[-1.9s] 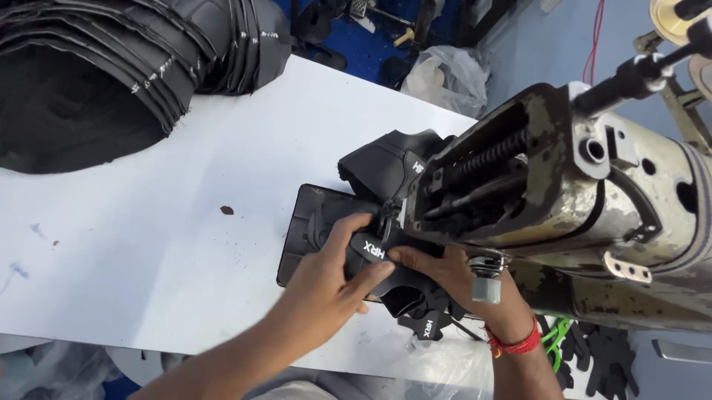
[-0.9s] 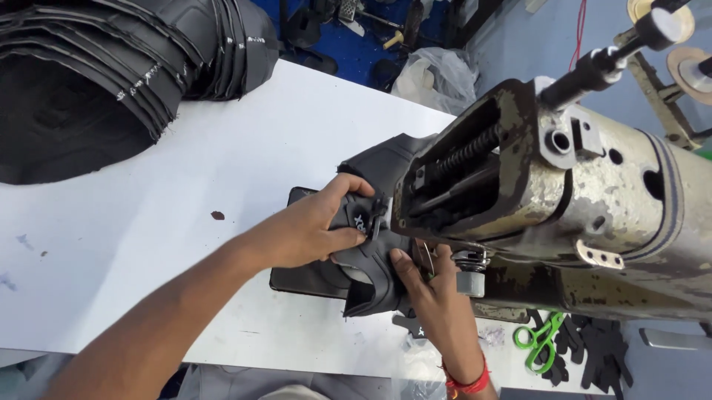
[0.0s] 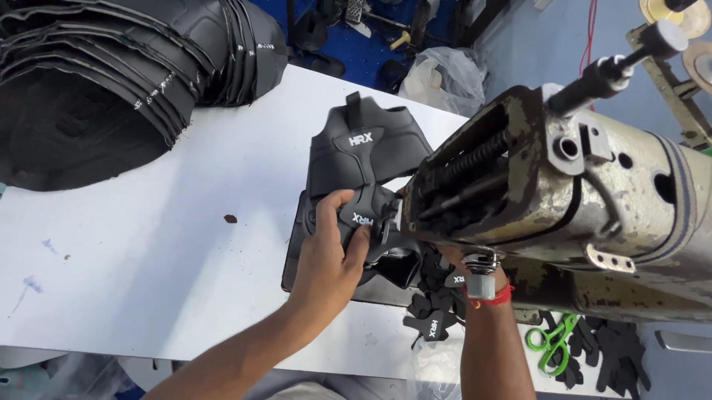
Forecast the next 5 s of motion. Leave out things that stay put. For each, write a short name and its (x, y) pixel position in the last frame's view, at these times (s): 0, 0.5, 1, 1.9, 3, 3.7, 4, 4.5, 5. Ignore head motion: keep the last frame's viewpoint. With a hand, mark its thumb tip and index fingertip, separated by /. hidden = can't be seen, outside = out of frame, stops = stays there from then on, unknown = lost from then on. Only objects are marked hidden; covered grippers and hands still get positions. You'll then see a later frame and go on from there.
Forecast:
black HRX shoe upper: (363, 147) (353, 152) (306, 212) (298, 207) hidden hidden hidden hidden hidden
black HRX shoe upper: (370, 231) (359, 229) (365, 283) (326, 328) (357, 292) stops
green-handled thread snips: hidden hidden hidden hidden (445, 285) (418, 285) (424, 281) (429, 279) (432, 279)
left hand: (365, 233)/(349, 200) (353, 239)/(345, 207) (334, 269)/(313, 274) (258, 271)/(251, 256) (342, 303)/(358, 244) (357, 267)/(359, 256) (357, 263)/(360, 255) (357, 272)/(358, 250) (365, 273)/(357, 252)
right hand: (429, 208)/(426, 193) (443, 217)/(439, 208) (471, 254)/(459, 249) (313, 276)/(347, 269) (423, 289)/(418, 266) (381, 294)/(394, 288) (387, 279)/(406, 288) (397, 273)/(395, 269) (401, 270)/(395, 265)

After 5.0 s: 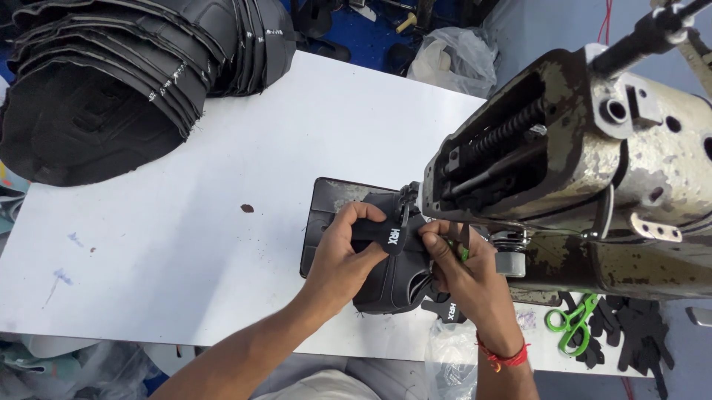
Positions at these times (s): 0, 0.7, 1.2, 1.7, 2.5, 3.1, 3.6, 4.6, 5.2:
black HRX shoe upper: (390, 258) (395, 257) (390, 255) (393, 256) (387, 255) (383, 246) (385, 236) (386, 217) (384, 222)
green-handled thread snips: (461, 244) (469, 245) (463, 240) (472, 245) (457, 243) (454, 246) (455, 248) (419, 298) (421, 294)
left hand: (394, 241)/(383, 221) (397, 241)/(383, 221) (395, 239)/(383, 220) (394, 239)/(381, 219) (378, 245)/(368, 204) (388, 231)/(389, 226) (389, 222)/(389, 215) (391, 227)/(390, 201) (389, 230)/(385, 193)
right hand: (429, 237)/(422, 234) (432, 244)/(435, 234) (425, 242)/(421, 238) (438, 242)/(437, 234) (414, 240)/(428, 228) (412, 235)/(422, 220) (418, 238)/(436, 224) (395, 282)/(410, 246) (404, 283)/(413, 250)

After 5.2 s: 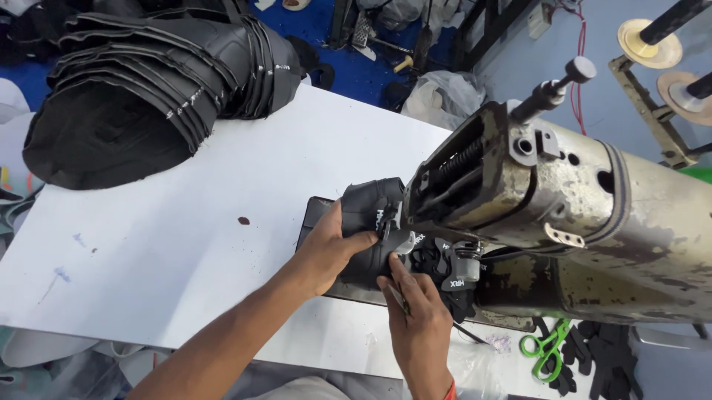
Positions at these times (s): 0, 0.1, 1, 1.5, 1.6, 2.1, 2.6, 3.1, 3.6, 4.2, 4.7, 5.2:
black HRX shoe upper: (369, 231) (369, 232) (374, 237) (366, 223) (365, 223) (366, 220) (356, 230) (353, 242) (363, 239) (358, 249) (356, 247) (357, 242)
green-handled thread snips: (398, 296) (398, 298) (412, 298) (400, 290) (399, 289) (411, 281) (416, 287) (399, 297) (400, 300) (401, 292) (398, 287) (404, 274)
left hand: (373, 238)/(372, 207) (374, 238)/(372, 206) (387, 243)/(373, 212) (377, 237)/(370, 200) (375, 235)/(368, 199) (373, 231)/(363, 202) (348, 232)/(337, 262) (354, 272)/(356, 307) (348, 239)/(324, 245) (369, 210)/(366, 207) (364, 234)/(372, 199) (364, 241)/(365, 205)
right hand: (384, 286)/(393, 256) (384, 286)/(393, 256) (402, 290)/(406, 259) (392, 283)/(397, 253) (391, 281)/(395, 249) (394, 273)/(395, 243) (408, 282)/(411, 252) (394, 291)/(393, 258) (395, 290)/(396, 256) (400, 284)/(397, 247) (401, 273)/(394, 241) (413, 265)/(397, 233)

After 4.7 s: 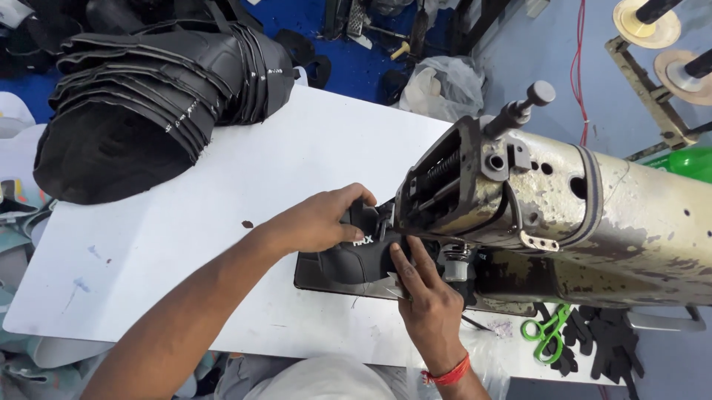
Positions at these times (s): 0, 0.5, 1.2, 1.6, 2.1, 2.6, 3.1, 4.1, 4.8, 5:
black HRX shoe upper: (358, 249) (359, 244) (368, 239) (362, 234) (368, 227) (367, 224) (368, 209) stops
stack of black shoe uppers: (161, 109) (161, 109) (161, 109) (161, 109) (161, 109) (161, 109) (161, 109) (167, 146) (132, 162) (132, 162)
green-handled thread snips: (399, 289) (405, 275) (413, 271) (409, 281) (413, 284) (393, 348) (387, 351) hidden (464, 285) (468, 285)
left hand: (364, 238)/(370, 203) (364, 246)/(363, 210) (367, 228)/(362, 194) (375, 216)/(381, 185) (393, 202)/(400, 174) (387, 170)/(376, 193) (259, 65)/(252, 56) (210, 50)/(185, 83) (6, 268)/(13, 282) (35, 298)/(12, 310)
right hand: (402, 274)/(393, 244) (414, 265)/(396, 236) (420, 264)/(408, 233) (421, 270)/(407, 244) (419, 279)/(413, 251) (380, 336)/(382, 331) (377, 341)/(377, 333) (376, 351)/(375, 345) (452, 282)/(462, 276) (457, 290)/(469, 279)

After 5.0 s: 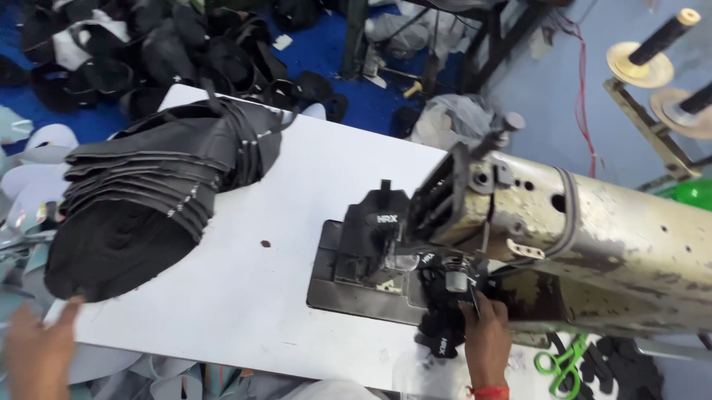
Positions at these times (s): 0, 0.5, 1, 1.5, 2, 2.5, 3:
black shoe upper: hidden (127, 265) (232, 314) (311, 281) (385, 342) (393, 315) (396, 318)
green-handled thread snips: (475, 300) (502, 330) (492, 328) (478, 348) (470, 336) (484, 334) (444, 339)
small black HRX patch: hidden (476, 312) (464, 313) (444, 339) (438, 348) (441, 325) (400, 330)
left hand: (72, 307)/(51, 318) (98, 298)/(66, 311) (152, 308)/(139, 296) (341, 333)/(326, 319) (385, 342)/(381, 309) (393, 318)/(373, 287) (391, 311)/(393, 292)
right hand: (464, 305)/(477, 294) (476, 320)/(484, 315) (468, 321)/(470, 316) (458, 341)/(458, 335) (445, 350)/(443, 347) (459, 329)/(456, 320) (407, 331)/(427, 310)

